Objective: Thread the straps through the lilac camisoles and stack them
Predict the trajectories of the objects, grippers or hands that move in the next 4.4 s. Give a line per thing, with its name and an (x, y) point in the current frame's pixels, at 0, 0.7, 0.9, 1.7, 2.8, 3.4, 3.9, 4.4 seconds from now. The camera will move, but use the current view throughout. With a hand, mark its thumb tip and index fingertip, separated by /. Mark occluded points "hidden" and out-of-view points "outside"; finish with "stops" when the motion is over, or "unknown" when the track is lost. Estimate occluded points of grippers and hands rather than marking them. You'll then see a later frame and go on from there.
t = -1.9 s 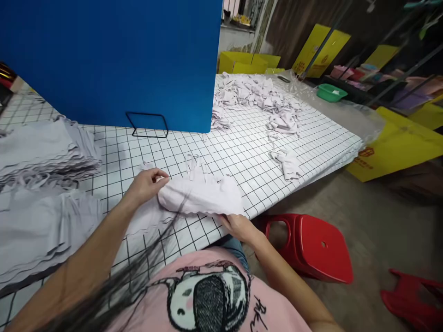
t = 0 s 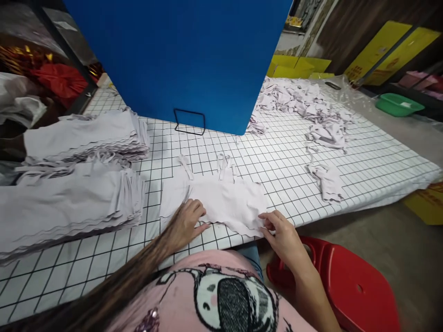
lilac camisole: (226, 203) (228, 191) (229, 175) (211, 161) (222, 184) (226, 183) (225, 191) (235, 178)
left hand: (207, 220)/(205, 218) (189, 167)/(186, 170) (184, 146)/(182, 151) (171, 153)/(167, 157) (193, 178)/(185, 184) (202, 186)/(193, 191) unknown
right hand: (264, 226)/(260, 218) (284, 191)/(278, 187) (289, 168)/(283, 168) (266, 175)/(260, 174) (259, 182)/(264, 184) (262, 180)/(265, 182) (261, 179)/(261, 181) (268, 167)/(264, 173)

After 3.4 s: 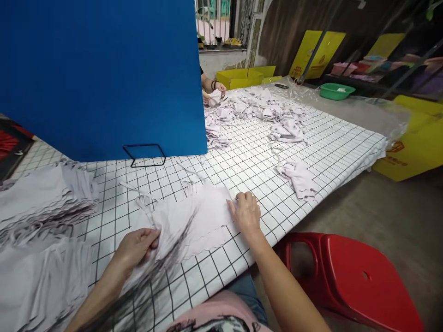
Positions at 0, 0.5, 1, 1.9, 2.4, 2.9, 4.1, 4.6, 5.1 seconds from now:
lilac camisole: (192, 218) (196, 225) (199, 211) (112, 164) (88, 75) (166, 230) (153, 238) (163, 235) (158, 236)
right hand: (232, 200)/(237, 200) (232, 199)/(233, 201) (231, 187)/(230, 195) (211, 176)/(212, 176) (199, 57)/(208, 68) (219, 226)/(214, 223) (206, 202)/(205, 183) (211, 169)/(215, 167) (197, 184)/(196, 184)

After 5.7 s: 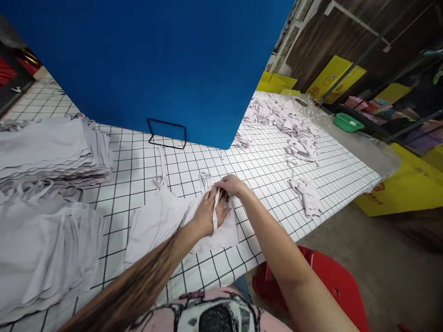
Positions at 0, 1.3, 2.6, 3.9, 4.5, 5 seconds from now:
lilac camisole: (179, 221) (178, 220) (181, 221) (192, 220) (188, 222) (183, 218)
left hand: (228, 208)/(228, 194) (227, 206)/(230, 194) (227, 207)/(228, 184) (217, 190)/(218, 193) (211, 196)/(211, 201) (219, 210)/(216, 215)
right hand: (215, 185)/(221, 186) (223, 184)/(228, 191) (236, 221)/(243, 223) (224, 185)/(221, 178) (215, 197)/(218, 197) (221, 194)/(216, 191)

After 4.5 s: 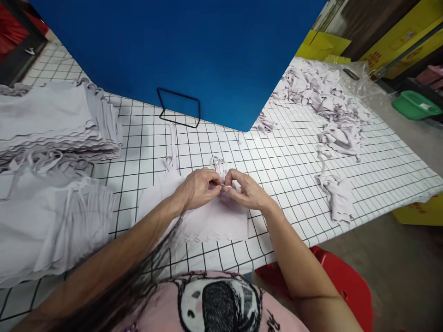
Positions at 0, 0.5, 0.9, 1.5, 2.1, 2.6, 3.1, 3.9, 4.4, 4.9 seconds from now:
left hand: (222, 187)/(221, 192) (229, 204)/(225, 209) (227, 213)/(226, 221) (216, 198)/(214, 194) (216, 195)/(214, 199) (217, 195)/(214, 200) (218, 195)/(215, 199) (220, 194)/(218, 198) (220, 196)/(218, 198) (223, 199)/(225, 181)
right hand: (226, 188)/(230, 188) (234, 185)/(228, 180) (228, 207)/(219, 205) (225, 188)/(225, 193) (218, 193)/(217, 196) (223, 188)/(224, 195) (222, 188)/(227, 195) (221, 187)/(223, 192) (230, 182)/(226, 182) (224, 153)/(230, 158)

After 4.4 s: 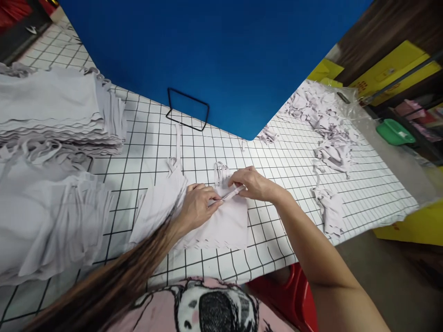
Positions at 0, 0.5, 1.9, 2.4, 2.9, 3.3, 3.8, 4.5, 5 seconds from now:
lilac camisole: (192, 214) (191, 212) (187, 221) (193, 213) (186, 232) (193, 220) (191, 221) (193, 219) (189, 226)
left hand: (223, 202)/(221, 204) (226, 205)/(229, 187) (142, 221)/(146, 196) (167, 210)/(164, 190) (185, 208)/(190, 189) (184, 208)/(188, 189) (184, 208)/(187, 194) (186, 207)/(188, 191) (186, 208)/(188, 188)
right hand: (235, 189)/(231, 188) (229, 159)/(234, 165) (223, 213)/(224, 194) (173, 143)/(180, 146) (182, 204)/(173, 188) (171, 177)/(185, 185) (174, 185)/(180, 186) (177, 183)/(182, 182) (202, 235)/(202, 241)

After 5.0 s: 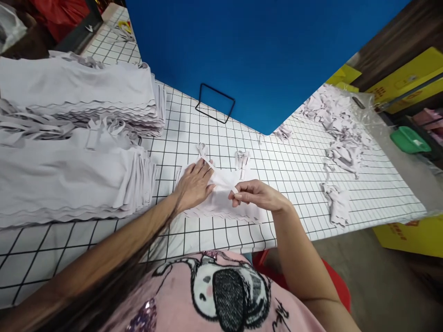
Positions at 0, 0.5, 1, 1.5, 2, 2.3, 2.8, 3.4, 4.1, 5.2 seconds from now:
left hand: (214, 184)/(216, 168) (219, 179)/(220, 175) (211, 177)/(211, 183) (209, 177)/(208, 173) (211, 178)/(208, 178) (212, 179)/(211, 177) (213, 178)/(210, 180) (216, 177)/(211, 182) (209, 193)/(213, 174) unknown
right hand: (237, 197)/(234, 204) (221, 167)/(214, 169) (219, 163)/(217, 158) (215, 169)/(214, 172) (215, 170)/(215, 173) (215, 171)/(214, 174) (215, 174)/(214, 176) (219, 173)/(223, 181) (207, 140)/(208, 143) (334, 198)/(329, 195)

